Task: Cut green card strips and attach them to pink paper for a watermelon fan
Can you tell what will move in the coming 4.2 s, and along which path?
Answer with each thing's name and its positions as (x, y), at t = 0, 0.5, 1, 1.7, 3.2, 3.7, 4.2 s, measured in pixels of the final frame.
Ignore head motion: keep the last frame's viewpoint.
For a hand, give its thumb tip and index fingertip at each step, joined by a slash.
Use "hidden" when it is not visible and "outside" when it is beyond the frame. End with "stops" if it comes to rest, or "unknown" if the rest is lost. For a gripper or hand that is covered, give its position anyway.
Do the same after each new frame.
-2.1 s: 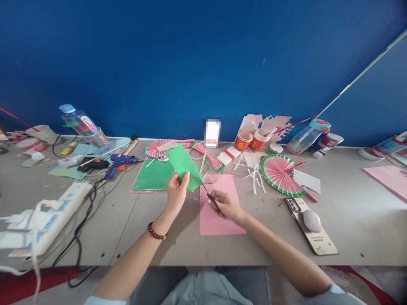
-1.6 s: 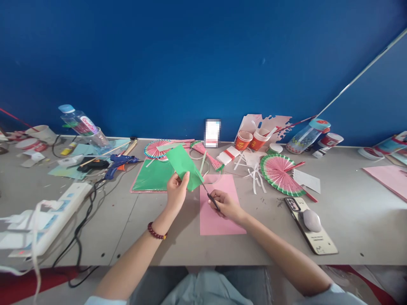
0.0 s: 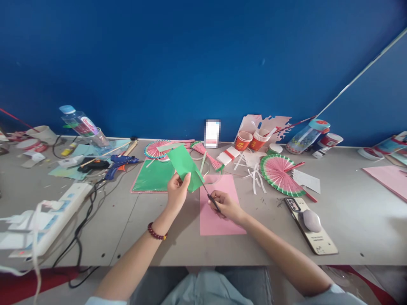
green card piece: (186, 167) (191, 170) (194, 172) (193, 172) (196, 174) (200, 176) (200, 176)
left hand: (190, 174)/(187, 182) (196, 177)/(192, 184) (199, 179)/(195, 186) (199, 178)/(194, 186) (201, 181)/(196, 187) (205, 185)/(202, 189) (205, 185)/(203, 189)

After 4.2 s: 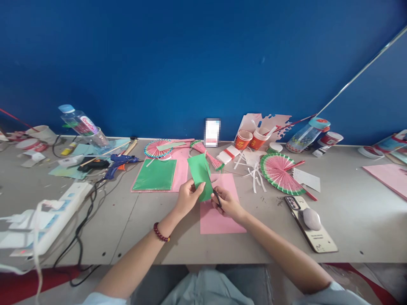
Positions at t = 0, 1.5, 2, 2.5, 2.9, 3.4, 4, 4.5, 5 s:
green card piece: (200, 175) (201, 176) (204, 179) (204, 179) (206, 180) (207, 181) (208, 183) (187, 165) (178, 161)
black-handled scissors: (214, 193) (215, 192) (216, 191) (216, 191) (217, 190) (218, 190) (218, 189) (222, 182) (236, 174)
left hand: (205, 184)/(203, 188) (205, 184)/(203, 188) (208, 187)/(206, 190) (207, 187)/(206, 190) (210, 189)/(206, 192) (211, 190)/(206, 194) (212, 190)/(210, 192) (192, 172)/(188, 178) (181, 168)/(176, 159)
right hand: (210, 192)/(215, 198) (210, 192)/(215, 196) (212, 190)/(217, 195) (212, 190)/(217, 195) (212, 189)/(217, 194) (213, 189)/(217, 194) (214, 188)/(218, 193) (219, 183)/(221, 190) (232, 177)/(238, 182)

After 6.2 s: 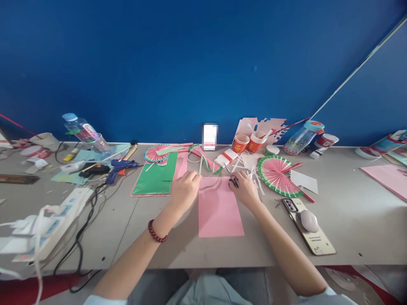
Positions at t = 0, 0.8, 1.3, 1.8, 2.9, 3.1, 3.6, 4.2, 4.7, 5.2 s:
green paper strip: (209, 186) (208, 188) (210, 182) (215, 185) (211, 178) stops
left hand: (195, 181)/(200, 183) (198, 182)/(197, 180) (195, 180)/(196, 179) (199, 189)/(206, 186) (192, 188)/(197, 188) (197, 191)/(199, 191) (199, 193)/(204, 191) stops
right hand: (232, 182)/(230, 178) (217, 192)/(219, 198) (223, 182)/(222, 186) (229, 178)/(225, 178) (232, 179)/(227, 176) (235, 178)/(230, 174) (230, 184)/(229, 172) (230, 182)/(226, 175) (228, 184)/(224, 177) (228, 184)/(224, 177)

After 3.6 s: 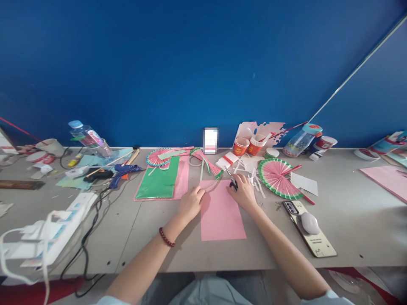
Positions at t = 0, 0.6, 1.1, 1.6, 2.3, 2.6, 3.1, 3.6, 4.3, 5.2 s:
left hand: (201, 196)/(206, 194) (201, 197)/(206, 193) (202, 197)/(206, 194) (202, 197)/(205, 195) (201, 194)/(205, 193) (199, 194)/(204, 193) (201, 193)/(205, 191) (186, 174)/(188, 172) (161, 170)/(161, 169) (155, 173)/(155, 170)

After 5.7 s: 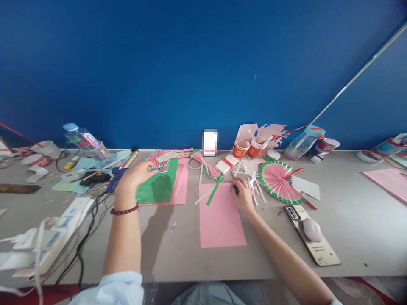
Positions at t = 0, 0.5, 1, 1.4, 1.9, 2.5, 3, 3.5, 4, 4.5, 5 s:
pink paper sheet: (221, 214) (221, 214) (221, 214) (221, 214) (221, 214) (221, 214) (221, 214) (221, 214) (219, 214) (214, 223) (214, 223)
small pink fan with blue-green rim: (160, 159) (160, 159) (160, 159) (160, 159) (159, 159) (156, 150) (166, 160) (164, 162) stops
left hand: (157, 170)/(156, 170) (125, 196)/(146, 176) (134, 217)/(148, 200) (137, 216)/(150, 204) (162, 169)/(160, 160) (152, 150)/(155, 149) (163, 163)/(167, 161) (161, 171)/(163, 167) (157, 171)/(158, 168) stops
right hand: (233, 186)/(229, 183) (315, 188)/(299, 180) (265, 227)/(261, 221) (279, 217)/(279, 207) (258, 218)/(257, 209) (258, 217)/(256, 209) (257, 217)/(256, 209) (258, 217)/(256, 209) (226, 256)/(221, 231) (261, 194)/(259, 184) (297, 177)/(294, 175)

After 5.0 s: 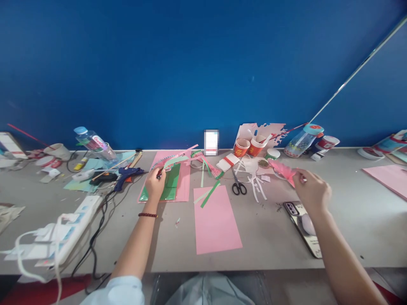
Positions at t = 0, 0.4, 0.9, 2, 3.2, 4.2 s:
large watermelon paper fan: (284, 172) (313, 167) (270, 179) (286, 185) stops
thin white tape roll: (196, 164) (196, 164) (196, 164) (196, 164) (195, 166) (209, 184)
left hand: (163, 171)/(164, 169) (164, 171)/(164, 168) (164, 171)/(165, 169) (163, 170)/(164, 169) (168, 173)/(169, 171) (187, 178)/(190, 170)
right hand: (295, 175)/(293, 173) (339, 167)/(334, 163) (266, 195)/(263, 194) (260, 186)/(255, 174) (197, 169)/(192, 168) (216, 177)/(212, 184)

